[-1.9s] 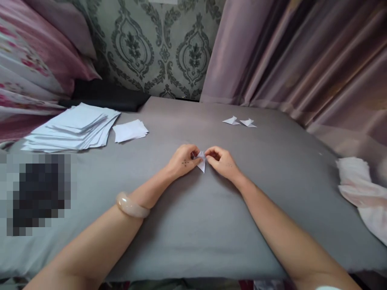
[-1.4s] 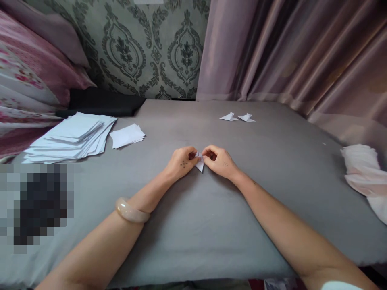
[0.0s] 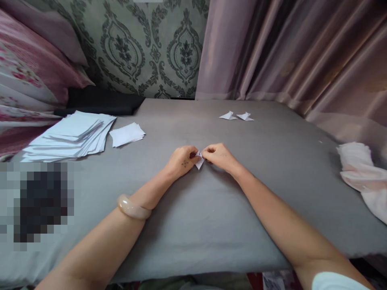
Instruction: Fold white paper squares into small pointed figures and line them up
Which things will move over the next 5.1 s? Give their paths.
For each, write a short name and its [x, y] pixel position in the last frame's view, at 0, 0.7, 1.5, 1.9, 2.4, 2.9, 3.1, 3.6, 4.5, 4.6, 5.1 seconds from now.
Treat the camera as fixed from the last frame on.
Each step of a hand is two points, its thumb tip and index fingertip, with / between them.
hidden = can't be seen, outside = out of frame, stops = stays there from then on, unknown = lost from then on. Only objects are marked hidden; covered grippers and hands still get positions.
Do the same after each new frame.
folded white paper figure: [200, 161] [200, 162] [200, 161] [200, 161] [193, 154] [191, 152] [194, 152] [198, 154] [200, 157] stops
left hand: [198, 158]/[197, 160] [200, 156]/[198, 160] [200, 156]/[201, 158] [200, 155]/[201, 158] [193, 151]/[191, 150] [180, 147]/[187, 144] [184, 151]/[188, 150] [194, 154]/[193, 144] [199, 154]/[201, 153] stops
right hand: [204, 154]/[202, 158] [201, 154]/[203, 159] [204, 154]/[206, 158] [204, 154]/[206, 156] [204, 147]/[204, 150] [197, 162]/[202, 157] [204, 154]/[205, 155] [203, 155]/[202, 153] [205, 154]/[201, 151] stops

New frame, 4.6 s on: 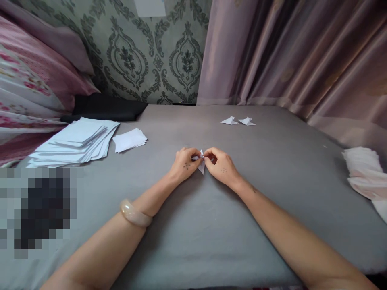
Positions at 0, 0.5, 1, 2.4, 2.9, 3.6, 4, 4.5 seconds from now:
right hand: [207, 159]/[203, 157] [208, 160]/[200, 158] [200, 156]/[203, 161] [204, 157]/[206, 160] [204, 158]/[209, 161] [207, 156]/[212, 159] [206, 160]/[205, 158] [206, 160]/[206, 161]

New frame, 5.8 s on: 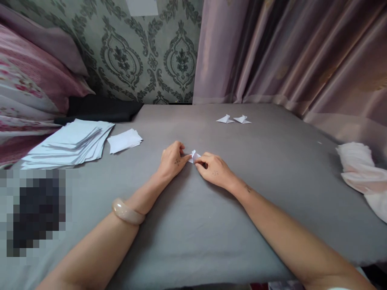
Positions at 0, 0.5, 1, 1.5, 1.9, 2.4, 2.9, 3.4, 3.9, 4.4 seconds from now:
folded white paper figure: [194, 157] [193, 157] [193, 138] [199, 120] [203, 117] [204, 117] stops
left hand: [189, 156]/[185, 150] [187, 158]/[189, 158] [183, 151]/[183, 151] [184, 152]/[184, 153] [186, 151]/[184, 154] [186, 151]/[185, 154] [183, 150]/[183, 152] [117, 133]/[118, 134] [135, 143]/[126, 132] [130, 147]/[125, 136]
right hand: [198, 164]/[194, 165] [192, 162]/[195, 163] [198, 139]/[197, 142] [206, 120]/[203, 122] [209, 117]/[207, 119] [208, 118]/[208, 120] [197, 159]/[194, 155] [198, 161]/[193, 159] stops

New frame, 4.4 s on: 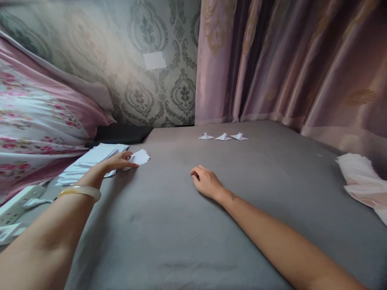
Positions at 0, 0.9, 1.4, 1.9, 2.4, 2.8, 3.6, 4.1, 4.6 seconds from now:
white paper square: [138, 157] [138, 157] [135, 157] [147, 139] [192, 179] [185, 181] [192, 177] stops
left hand: [139, 164]/[136, 155] [134, 166]/[135, 155] [132, 160]/[133, 158] [138, 139]/[139, 145] [184, 173]/[186, 177] [179, 170]/[174, 178] [186, 198]/[189, 180] [183, 180]/[181, 187] [185, 177]/[180, 183]
right hand: [196, 176]/[191, 177] [195, 175]/[191, 176] [195, 175]/[191, 176] [191, 171]/[191, 168] [196, 173]/[196, 171] [194, 176]/[191, 169] [201, 177]/[199, 178] [199, 179]/[207, 185] [202, 175]/[208, 182]

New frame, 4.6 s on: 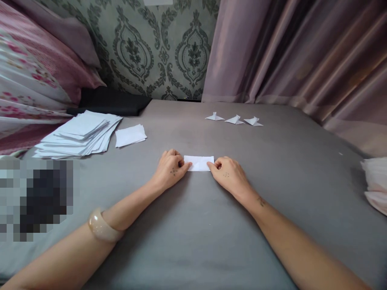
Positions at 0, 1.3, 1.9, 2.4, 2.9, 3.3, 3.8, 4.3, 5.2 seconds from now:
white paper square: [199, 164] [198, 164] [198, 164] [202, 164] [195, 151] [198, 161] stops
left hand: [190, 163]/[183, 169] [189, 165]/[190, 167] [182, 167]/[190, 167] [197, 173]/[196, 165] [192, 152]/[189, 153] [195, 163]/[194, 158] [194, 168]/[194, 168] [195, 161]/[191, 167] [193, 163]/[198, 163]
right hand: [210, 163]/[215, 172] [212, 165]/[205, 167] [202, 169]/[209, 168] [217, 167]/[212, 164] [210, 152]/[213, 149] [206, 167]/[198, 159] [202, 167]/[201, 168] [203, 160]/[208, 166] [204, 160]/[209, 163]

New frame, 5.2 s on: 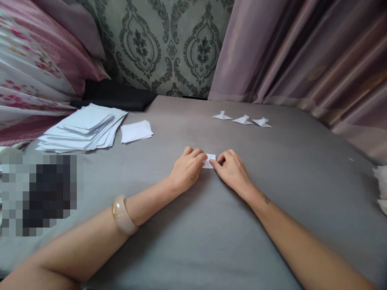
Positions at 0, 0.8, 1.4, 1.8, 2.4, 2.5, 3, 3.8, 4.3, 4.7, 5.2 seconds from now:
white paper square: [209, 161] [208, 161] [210, 156] [216, 156] [209, 162] stops
left hand: [202, 162]/[207, 163] [202, 166]/[204, 159] [201, 162]/[203, 162] [205, 161]/[208, 161] [196, 164]/[206, 160] [196, 167]/[209, 161] [205, 168]/[204, 168] [205, 162]/[201, 164] [206, 163]/[199, 166] [202, 163]/[198, 162] [200, 165]/[206, 167]
right hand: [212, 160]/[218, 164] [215, 165]/[215, 156] [214, 165]/[220, 145] [213, 166]/[226, 139] [217, 168]/[211, 159] [219, 171]/[211, 157] [217, 169]/[214, 170] [215, 164]/[218, 170] [214, 165]/[218, 170] [216, 166]/[219, 167] [217, 171]/[206, 171]

